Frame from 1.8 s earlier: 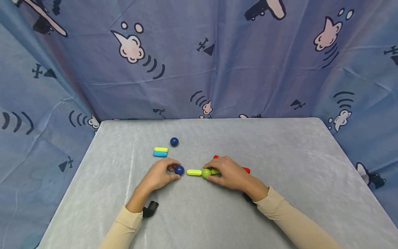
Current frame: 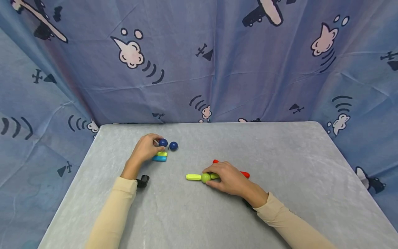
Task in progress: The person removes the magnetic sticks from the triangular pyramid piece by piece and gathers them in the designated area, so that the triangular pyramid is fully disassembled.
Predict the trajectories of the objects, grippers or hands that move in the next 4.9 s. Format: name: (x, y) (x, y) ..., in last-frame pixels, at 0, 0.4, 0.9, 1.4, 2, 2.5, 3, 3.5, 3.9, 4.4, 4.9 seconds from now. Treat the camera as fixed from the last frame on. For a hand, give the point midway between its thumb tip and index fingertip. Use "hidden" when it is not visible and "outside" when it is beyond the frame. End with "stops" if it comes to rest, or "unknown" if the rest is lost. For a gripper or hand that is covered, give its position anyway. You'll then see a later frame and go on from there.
left hand: (171, 143) (172, 144) (173, 145) (173, 145) (173, 144) (168, 144) (175, 155) (192, 166) (201, 175) stops

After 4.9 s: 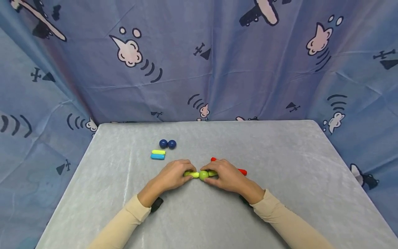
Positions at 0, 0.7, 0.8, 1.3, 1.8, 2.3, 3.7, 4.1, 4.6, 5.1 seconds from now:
neon yellow magnetic stick: (192, 174) (192, 174) (192, 174) (192, 174) (191, 174) (191, 175) (178, 180) (176, 178) (169, 174) (157, 166)
left hand: (202, 175) (201, 175) (201, 175) (200, 175) (201, 175) (200, 176) (183, 180) (181, 179) (175, 175) (163, 166)

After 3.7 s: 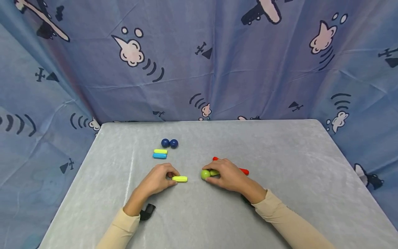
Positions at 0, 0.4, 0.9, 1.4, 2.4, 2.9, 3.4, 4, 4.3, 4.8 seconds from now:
neon yellow magnetic stick: (180, 179) (177, 177) (171, 173) (159, 166) (158, 161) stops
lime green magnetic ball: (205, 174) (205, 175) (205, 175) (205, 175) (205, 175) (205, 175) (205, 175) (205, 174) (202, 175) (196, 177)
dark blue magnetic ball: hidden hidden hidden hidden hidden hidden hidden (229, 169) (226, 170) (219, 170)
red magnetic stick: (216, 159) (216, 159) (216, 159) (216, 159) (216, 159) (216, 159) (216, 159) (219, 162) (216, 163) (209, 163)
red magnetic stick: (244, 171) (244, 171) (244, 171) (244, 171) (244, 171) (244, 171) (244, 171) (237, 171) (235, 172) (227, 172)
left hand: (185, 179) (183, 178) (177, 174) (165, 166) (161, 161) (162, 161) (161, 161) (195, 172) (201, 174) (205, 177)
right hand: (211, 175) (211, 175) (211, 175) (210, 175) (211, 175) (211, 175) (211, 174) (231, 170) (230, 171) (222, 172)

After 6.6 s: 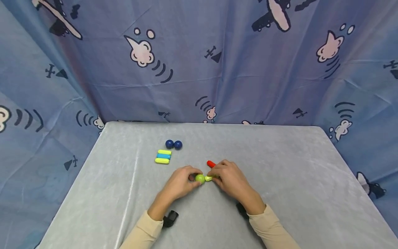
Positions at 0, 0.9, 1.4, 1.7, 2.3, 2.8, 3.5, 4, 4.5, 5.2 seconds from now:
lime green magnetic ball: (200, 178) (196, 178) (197, 178) (197, 178) (190, 172) (183, 162) (182, 149) (185, 143) stops
left hand: (209, 179) (205, 178) (205, 178) (205, 179) (199, 172) (192, 163) (190, 149) (193, 143) stops
right hand: (216, 177) (228, 173) stops

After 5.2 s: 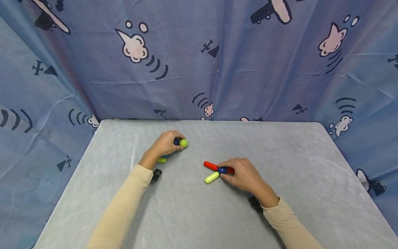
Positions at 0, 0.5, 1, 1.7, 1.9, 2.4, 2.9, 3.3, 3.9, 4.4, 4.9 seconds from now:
neon yellow magnetic stick: (212, 177) (212, 177) (212, 177) (206, 183) (206, 183) (203, 183) (203, 184) (199, 184) stops
dark blue magnetic ball: (222, 170) (222, 171) (221, 171) (217, 175) (216, 176) stops
red magnetic stick: (211, 166) (211, 166) (211, 166) (205, 171) stops
red magnetic stick: (231, 170) (231, 170) (229, 171) (225, 175) stops
left hand: (191, 143) (186, 142) (189, 160) (211, 184) (212, 185) (212, 185) (212, 185) (207, 185) (203, 185) stops
right hand: (226, 171) (226, 171) (224, 172) (220, 176) stops

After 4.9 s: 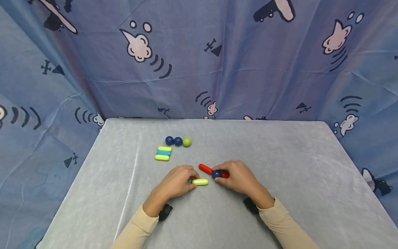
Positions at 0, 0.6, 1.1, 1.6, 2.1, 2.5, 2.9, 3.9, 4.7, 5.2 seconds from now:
neon yellow magnetic stick: (200, 182) (199, 182) (194, 178) (179, 169) (168, 168) (161, 166) (160, 164) stops
dark blue magnetic ball: (216, 175) (217, 175) (216, 175) (216, 175) (217, 175) (216, 175) (217, 175) (217, 175) (215, 177) (210, 181)
red magnetic stick: (205, 169) (205, 169) (205, 169) (205, 169) (205, 169) (205, 169) (205, 169) (205, 169) (203, 174) (198, 181)
left hand: (205, 183) (203, 183) (198, 179) (183, 170) (172, 169) (165, 166) (164, 165) (164, 162) (188, 171) (203, 182)
right hand: (220, 175) (220, 175) (220, 175) (221, 175) (221, 175) (221, 175) (221, 175) (221, 175) (218, 178) (213, 181)

